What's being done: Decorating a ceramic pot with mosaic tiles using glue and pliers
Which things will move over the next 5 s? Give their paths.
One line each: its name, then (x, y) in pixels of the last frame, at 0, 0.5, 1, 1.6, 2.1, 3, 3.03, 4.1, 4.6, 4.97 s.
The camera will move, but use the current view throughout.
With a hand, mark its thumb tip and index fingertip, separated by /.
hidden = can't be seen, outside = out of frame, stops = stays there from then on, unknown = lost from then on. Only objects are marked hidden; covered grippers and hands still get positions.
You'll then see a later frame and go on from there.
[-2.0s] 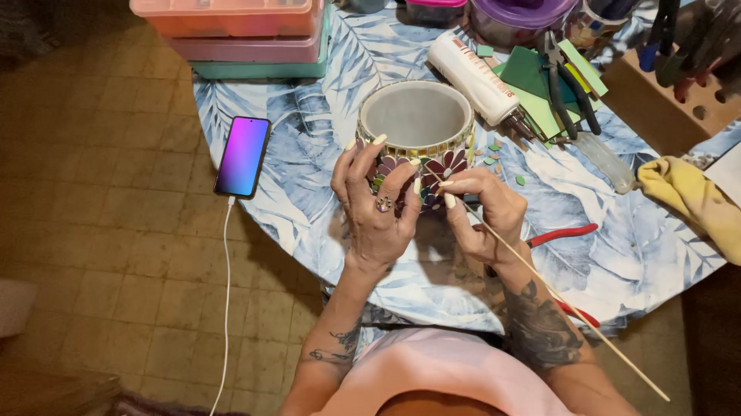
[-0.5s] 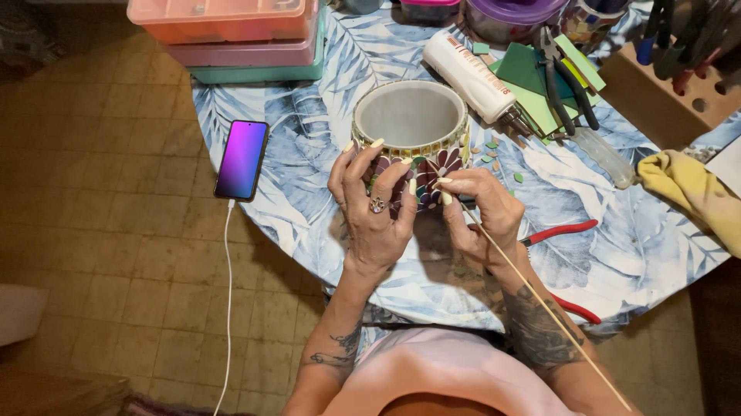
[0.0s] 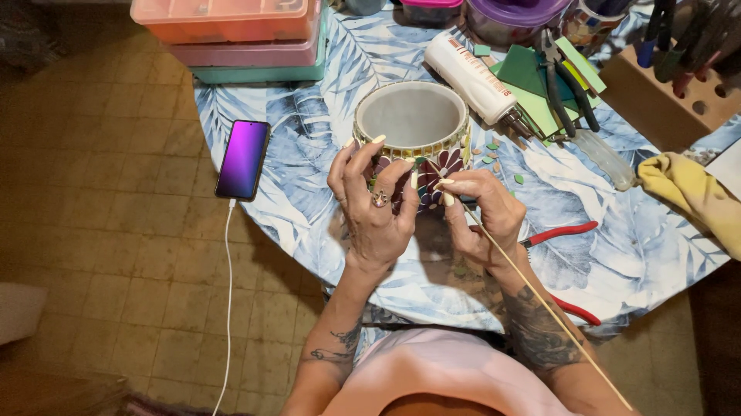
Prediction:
long wooden skewer: (530, 289) (533, 286) (533, 288) (531, 289) (532, 290) (536, 287) (542, 286) (555, 240) (549, 240) (548, 240)
left hand: (407, 176)/(406, 166) (409, 174)/(409, 164) (409, 175)/(409, 166) (410, 176)/(408, 166) (412, 176)/(408, 166) (414, 178)/(411, 164) (415, 183)/(412, 169) (410, 219)/(410, 220) (404, 221)/(404, 223) (404, 222)/(404, 224)
right hand: (445, 191)/(444, 186) (444, 192)/(442, 186) (449, 188)/(447, 186) (443, 192)/(444, 187) (445, 191)/(446, 186) (450, 196)/(450, 189) (449, 201)/(448, 194) (418, 163)/(425, 157) (417, 164)/(425, 163) (421, 167)/(424, 164)

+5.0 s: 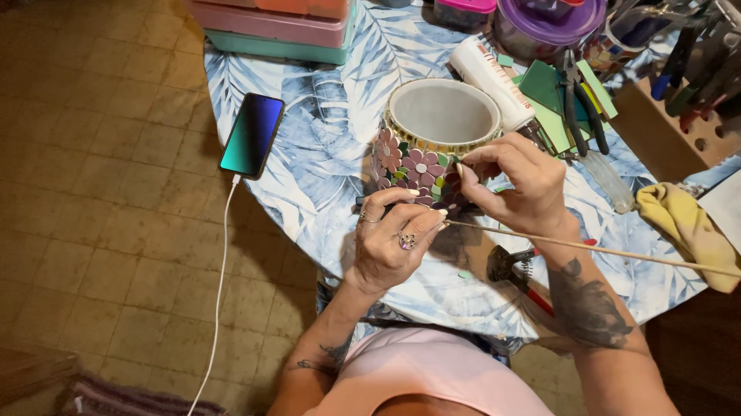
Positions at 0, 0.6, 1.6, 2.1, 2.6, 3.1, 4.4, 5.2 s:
long wooden skewer: (591, 247) (588, 252) (590, 251) (590, 251) (588, 252) (587, 251) (586, 221) (587, 252)
right hand: (462, 162)/(467, 160) (462, 159)/(464, 157) (463, 157)/(466, 159) (462, 156)/(465, 156) (462, 155)/(464, 158) (459, 155)/(462, 156) (495, 212)/(493, 202) (466, 155)/(462, 149)

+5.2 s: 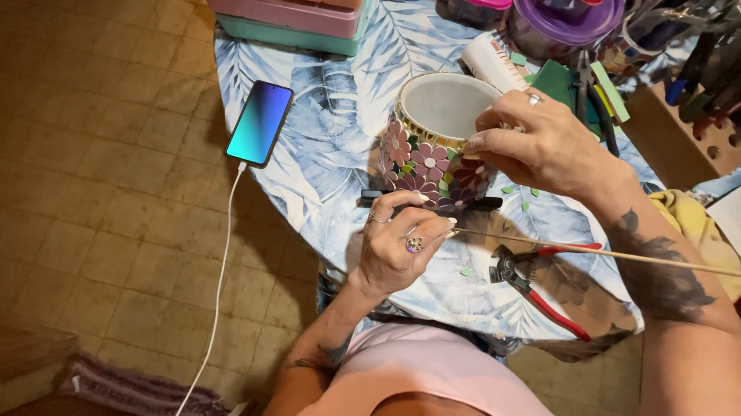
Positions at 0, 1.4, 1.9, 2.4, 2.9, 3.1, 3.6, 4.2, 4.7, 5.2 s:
long wooden skewer: (595, 251) (594, 249) (593, 251) (591, 252) (497, 246) (497, 244) (507, 248) (501, 250) stops
small dark green leaf-shaped tile: hidden hidden hidden hidden hidden hidden hidden hidden (493, 187) (486, 201)
left hand: (448, 222)/(443, 224) (452, 213)/(451, 214) (452, 217)/(449, 216) (450, 217)/(445, 216) (428, 242)/(418, 239) (446, 243)/(442, 224) (433, 242)/(439, 230) (440, 232)/(448, 215) (487, 232)/(483, 188) (483, 239)/(483, 196)
right hand: (475, 149)/(472, 143) (472, 183)/(452, 161) (466, 166)/(463, 148) (472, 153)/(472, 136) (674, 140)/(661, 132) (559, 164)/(554, 149) (477, 152)/(467, 147) (488, 154)/(486, 151) (501, 188)/(503, 180) (486, 205)/(498, 197)

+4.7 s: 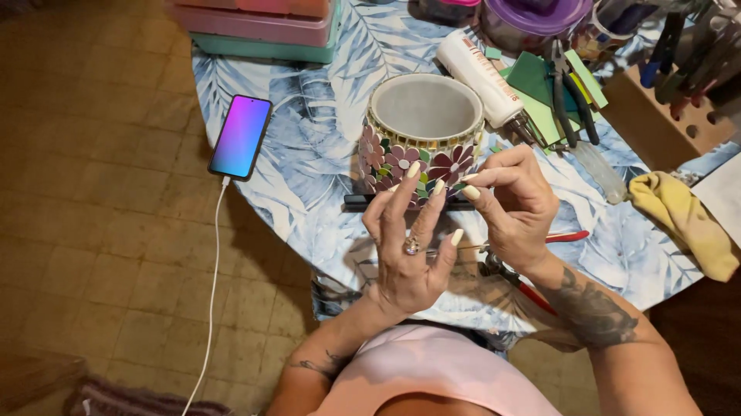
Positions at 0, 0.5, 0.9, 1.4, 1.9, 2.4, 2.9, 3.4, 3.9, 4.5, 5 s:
small dark green leaf-shaped tile: (462, 185) (454, 200) (448, 201) (442, 170) (422, 155) stops
left hand: (457, 230)/(447, 187) (452, 238)/(448, 195) (451, 240)/(447, 197) (422, 237)/(420, 192) (413, 212)/(412, 182) (427, 200)/(420, 166) (431, 201)/(423, 165) (428, 204)/(416, 168) (410, 189)/(406, 167) (410, 178)/(403, 153) (423, 164)/(413, 133)
right hand: (469, 185)/(471, 177) (456, 203)/(467, 194) (450, 206)/(453, 191) (449, 175)/(453, 163) (429, 162)/(435, 151) (426, 159)/(434, 146) (428, 165)/(440, 143) (434, 177)/(437, 172) (437, 168)/(438, 165) (445, 166)/(441, 151) (432, 175)/(436, 163)

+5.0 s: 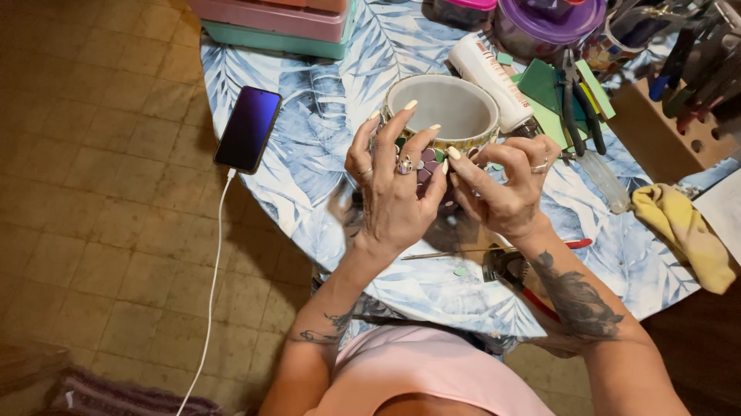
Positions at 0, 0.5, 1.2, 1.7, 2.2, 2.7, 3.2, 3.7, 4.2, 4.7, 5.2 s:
right hand: (450, 176)/(455, 164) (476, 154)/(473, 141) (455, 151)/(462, 150) (465, 145)/(472, 141) (448, 141)/(456, 136) (448, 143)/(453, 140) (470, 149)/(474, 143) (459, 173)/(468, 165) (452, 183)/(448, 177) stops

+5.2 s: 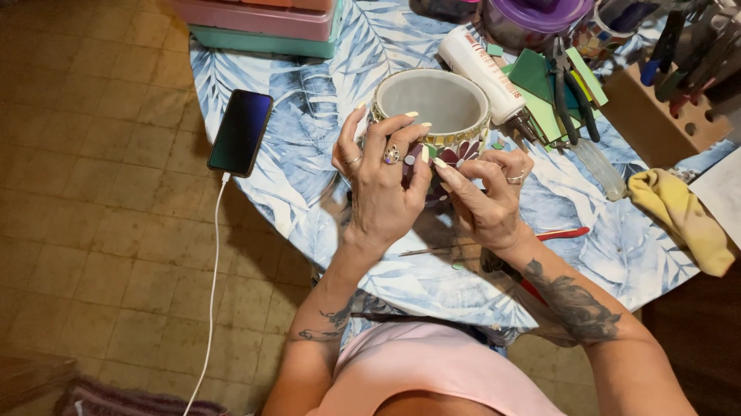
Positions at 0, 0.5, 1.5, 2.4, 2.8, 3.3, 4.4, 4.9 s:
right hand: (446, 181)/(438, 169) (459, 173)/(455, 148) (452, 167)/(446, 156) (443, 146)/(451, 142) (438, 144)/(464, 104) (452, 134)/(456, 112) (443, 144)/(450, 144) (440, 144)/(461, 123)

